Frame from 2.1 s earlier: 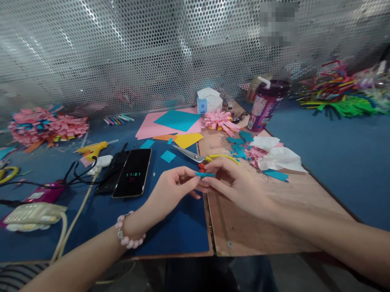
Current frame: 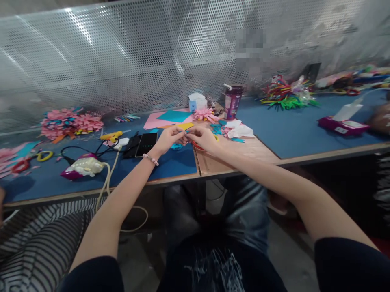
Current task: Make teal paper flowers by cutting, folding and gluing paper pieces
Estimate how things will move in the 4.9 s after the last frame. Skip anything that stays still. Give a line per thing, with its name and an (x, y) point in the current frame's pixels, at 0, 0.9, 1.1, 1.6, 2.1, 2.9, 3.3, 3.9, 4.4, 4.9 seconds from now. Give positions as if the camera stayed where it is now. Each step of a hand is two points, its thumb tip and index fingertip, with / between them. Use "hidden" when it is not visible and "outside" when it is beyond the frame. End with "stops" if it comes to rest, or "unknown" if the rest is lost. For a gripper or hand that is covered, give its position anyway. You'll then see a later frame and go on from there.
right hand: (188, 135)/(186, 134) (191, 133)/(190, 134) (190, 135)/(189, 133) (190, 135)/(191, 137) (190, 137)/(190, 138) (189, 138)/(191, 139) (190, 137)/(190, 138) (190, 138)/(192, 139) stops

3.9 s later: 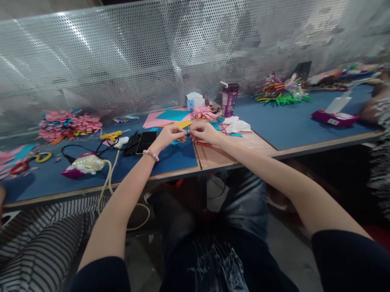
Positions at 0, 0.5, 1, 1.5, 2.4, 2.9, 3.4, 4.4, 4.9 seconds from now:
small folded teal paper piece: (188, 131) (188, 130) (188, 131) (186, 131) (186, 131) (180, 126) (177, 125) stops
left hand: (187, 134)/(185, 135) (187, 135)/(185, 136) (188, 136)/(187, 137) (187, 134)/(185, 137) (187, 136)/(185, 138) (180, 128)/(181, 129) (175, 127)/(176, 130) stops
right hand: (190, 133)/(191, 135) (189, 133)/(191, 135) (188, 134)/(190, 137) (188, 135)/(188, 135) (189, 132)/(190, 136) (181, 125)/(181, 127) (178, 125)/(176, 125) (176, 127)/(174, 129) (176, 125)/(179, 132)

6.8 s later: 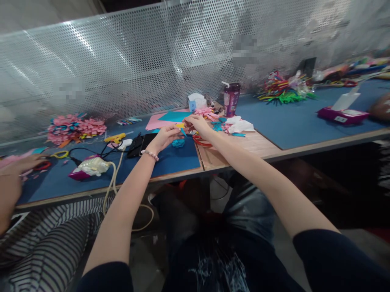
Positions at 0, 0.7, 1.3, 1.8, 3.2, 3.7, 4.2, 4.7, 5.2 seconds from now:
small folded teal paper piece: (182, 131) (180, 129) (177, 126) stops
left hand: (181, 131)/(179, 132) (178, 128)/(177, 130) (178, 128)/(178, 128) (176, 126)/(176, 127) stops
right hand: (185, 119)/(184, 122) (196, 115)/(197, 118) (181, 125)/(178, 123) (180, 127)/(174, 123) (180, 126)/(179, 128) (180, 128)/(175, 127) (180, 126)/(180, 128) (180, 127)/(179, 129) (179, 129)/(176, 127)

